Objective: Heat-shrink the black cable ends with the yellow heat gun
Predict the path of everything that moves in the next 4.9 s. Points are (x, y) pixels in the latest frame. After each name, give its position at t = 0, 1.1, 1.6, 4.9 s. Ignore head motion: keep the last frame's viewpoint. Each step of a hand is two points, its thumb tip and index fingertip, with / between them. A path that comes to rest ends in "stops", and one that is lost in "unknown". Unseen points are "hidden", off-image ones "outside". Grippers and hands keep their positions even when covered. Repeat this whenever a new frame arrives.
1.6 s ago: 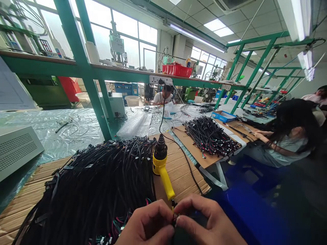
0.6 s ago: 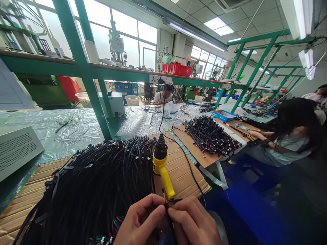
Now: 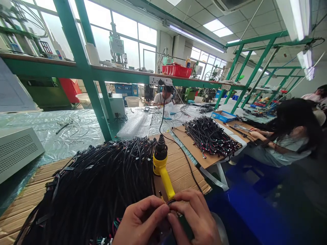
black cable with connector ends: (169, 206) (171, 211) (165, 208) (166, 155)
left hand: (170, 206)/(169, 217) (175, 207)/(172, 210) (170, 202)/(170, 210) unknown
right hand: (176, 214)/(172, 210) (173, 213)/(171, 193) (170, 212)/(164, 202) (171, 157)/(167, 154)

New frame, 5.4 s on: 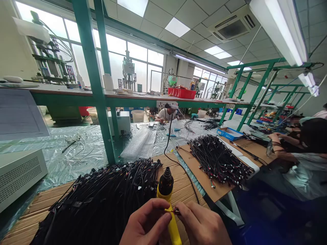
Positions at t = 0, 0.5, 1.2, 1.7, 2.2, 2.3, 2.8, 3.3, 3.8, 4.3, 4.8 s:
black cable with connector ends: (175, 211) (175, 199) (173, 166) (173, 166) (172, 167) (172, 166) (172, 167) (172, 167) (186, 192) stops
right hand: (181, 218)/(176, 208) (183, 203)/(174, 197) (175, 168)/(171, 168) (174, 168)/(170, 166) (174, 169)/(170, 168) (174, 169)/(170, 168) (174, 170)/(171, 170) (174, 170)/(170, 169) (169, 170)/(170, 180) (171, 168)/(172, 175) (170, 169)/(170, 178)

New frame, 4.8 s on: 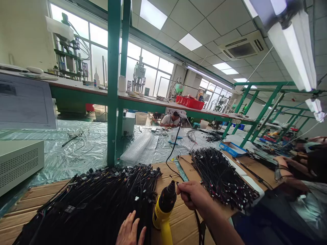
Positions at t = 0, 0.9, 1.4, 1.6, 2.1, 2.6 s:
black cable with connector ends: (196, 214) (200, 234) (201, 235) (201, 235) (197, 215) (196, 214)
right hand: (179, 185)/(178, 196) (180, 186)/(176, 188) (182, 187)/(177, 188) (180, 188)/(177, 192) (183, 184)/(185, 192) (182, 184)/(184, 190)

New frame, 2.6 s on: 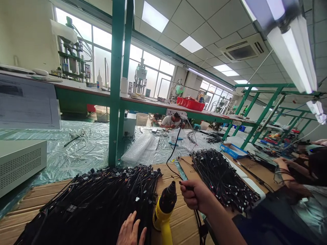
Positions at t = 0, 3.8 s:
black cable with connector ends: (196, 214) (201, 229)
left hand: (145, 229)/(140, 219) (142, 223)/(142, 216)
right hand: (182, 185)/(185, 191) (191, 197)/(193, 214)

